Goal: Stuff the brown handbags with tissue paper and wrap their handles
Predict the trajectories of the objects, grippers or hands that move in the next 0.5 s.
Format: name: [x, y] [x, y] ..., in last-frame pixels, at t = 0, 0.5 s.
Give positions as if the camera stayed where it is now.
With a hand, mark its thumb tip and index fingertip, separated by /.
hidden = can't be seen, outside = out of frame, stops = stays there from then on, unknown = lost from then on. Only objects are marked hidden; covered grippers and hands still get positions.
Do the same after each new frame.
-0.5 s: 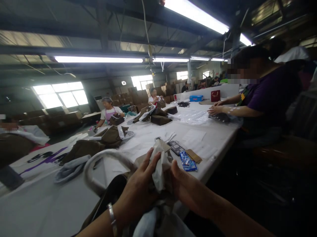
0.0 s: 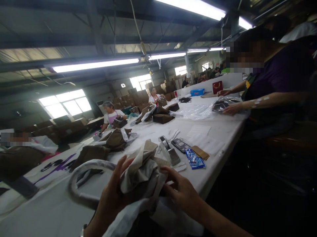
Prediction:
grey-white tissue paper: [145, 171] [136, 169]
right hand: [161, 187]/[158, 171] [145, 185]/[146, 156]

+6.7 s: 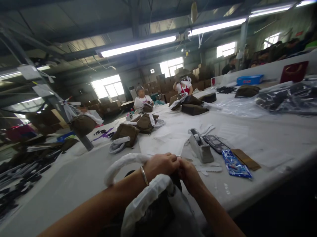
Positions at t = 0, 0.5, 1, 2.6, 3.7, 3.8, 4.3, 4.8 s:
brown handbag with white-wrapped handles: [156, 207] [154, 199] [145, 215] hidden [160, 207] [159, 214] [163, 213] [159, 222]
white notched handle tie strip: [208, 169] [208, 169] hidden [195, 169] [171, 168] [161, 178] [156, 168] [163, 165]
left hand: [175, 168]/[176, 167] [127, 202]/[126, 210] [121, 196]/[124, 183] unknown
right hand: [175, 158]/[178, 167] [183, 152]/[185, 157] [181, 170]/[183, 156] [201, 172]/[198, 173] [179, 174]/[179, 182] [165, 181]/[165, 191] [158, 167]/[156, 175] [174, 170]/[174, 164]

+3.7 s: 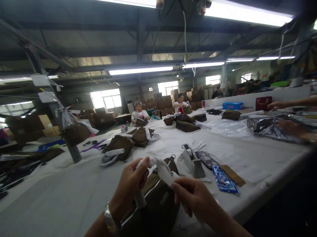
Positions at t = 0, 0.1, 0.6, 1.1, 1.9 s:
brown handbag with white-wrapped handles: [156, 207] [156, 212] [159, 213] [156, 215] [159, 216]
white notched handle tie strip: [166, 175] [157, 183] [154, 172] [161, 167] [158, 172]
left hand: [150, 158]/[148, 173] [155, 162]/[154, 175] [142, 167]/[150, 174] [156, 161]/[156, 165] [155, 164]/[157, 158]
right hand: [173, 179]/[173, 189] [161, 184]/[160, 197] [157, 169]/[154, 179] [170, 169]/[170, 167] [156, 159]/[156, 171]

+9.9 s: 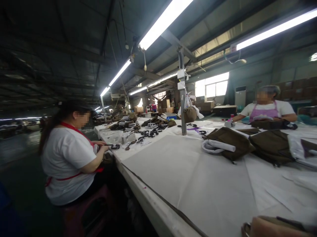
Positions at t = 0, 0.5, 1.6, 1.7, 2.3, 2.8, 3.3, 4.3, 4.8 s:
brown handbag with white-wrapped handles: [282, 227] [282, 227] [282, 227] [282, 227] [282, 227] [282, 227] [282, 227] outside outside

